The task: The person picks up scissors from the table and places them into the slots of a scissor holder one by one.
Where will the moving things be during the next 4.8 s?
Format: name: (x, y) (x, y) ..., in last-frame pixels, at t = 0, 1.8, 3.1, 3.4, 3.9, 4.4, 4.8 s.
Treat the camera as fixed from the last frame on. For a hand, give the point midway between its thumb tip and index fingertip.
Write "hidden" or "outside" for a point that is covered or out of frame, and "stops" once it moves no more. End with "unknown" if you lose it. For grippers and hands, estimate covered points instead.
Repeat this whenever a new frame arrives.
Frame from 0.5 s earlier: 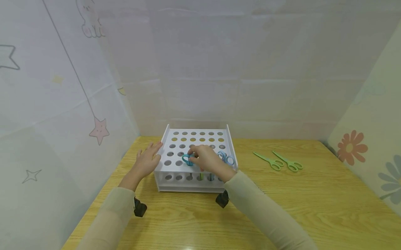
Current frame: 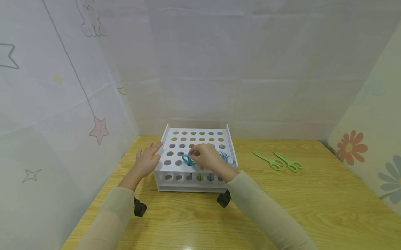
right hand: (193, 157) (237, 127) (267, 126) (271, 130) (277, 138) (280, 146) (281, 150)

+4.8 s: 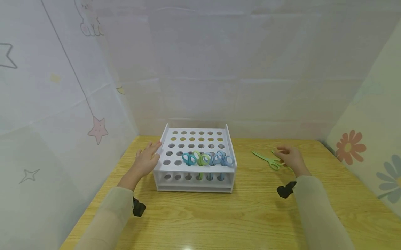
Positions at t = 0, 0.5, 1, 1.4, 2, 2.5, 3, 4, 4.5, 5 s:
light green scissors: (269, 160) (269, 160) (269, 160) (269, 160) (269, 160) (269, 161) (270, 162) (272, 147) (268, 141) (266, 134)
right hand: (281, 150) (280, 155) (279, 161) (279, 165) (278, 171) (279, 172) (281, 168) (281, 151) (279, 146) (280, 138)

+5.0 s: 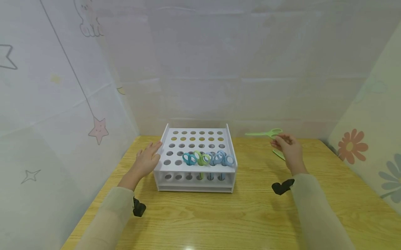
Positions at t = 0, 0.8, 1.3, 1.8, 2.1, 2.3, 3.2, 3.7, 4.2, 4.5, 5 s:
light green scissors: (266, 134) (262, 124) (258, 122) (251, 119) (246, 119) (242, 118) (227, 118) (221, 120) (213, 123) (208, 125) (202, 130)
right hand: (281, 137) (283, 124) (277, 124) (269, 120) (264, 119) (261, 119) (247, 117) (239, 118) (232, 120) (226, 122) (219, 126)

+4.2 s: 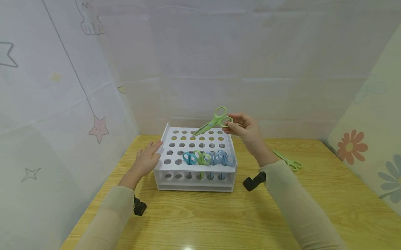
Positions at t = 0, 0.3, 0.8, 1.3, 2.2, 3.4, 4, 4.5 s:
light green scissors: (213, 123) (209, 125) (202, 130) (197, 133) (189, 142) (183, 151) (181, 153) (180, 154)
right hand: (232, 120) (227, 122) (220, 125) (214, 128) (204, 136) (195, 143) (192, 146) (188, 149)

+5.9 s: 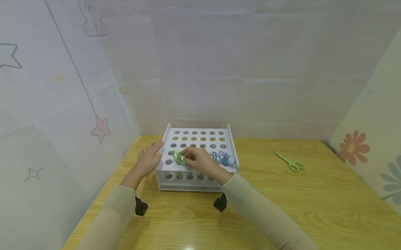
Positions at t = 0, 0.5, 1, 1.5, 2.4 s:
right hand: (185, 158) (188, 154) (199, 144) (211, 136) (230, 127)

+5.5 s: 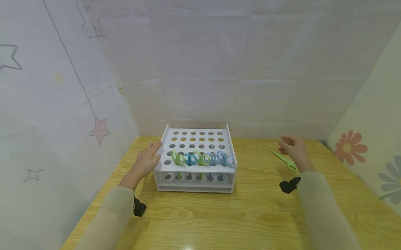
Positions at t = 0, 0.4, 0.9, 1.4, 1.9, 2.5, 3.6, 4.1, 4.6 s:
light green scissors: (287, 162) (287, 162) (287, 162) (287, 162) (287, 162) (288, 162) (289, 164) (291, 162) (292, 154)
right hand: (286, 139) (289, 144) (294, 152) (296, 159) (298, 164) (298, 168) (297, 171) (302, 164) (300, 155)

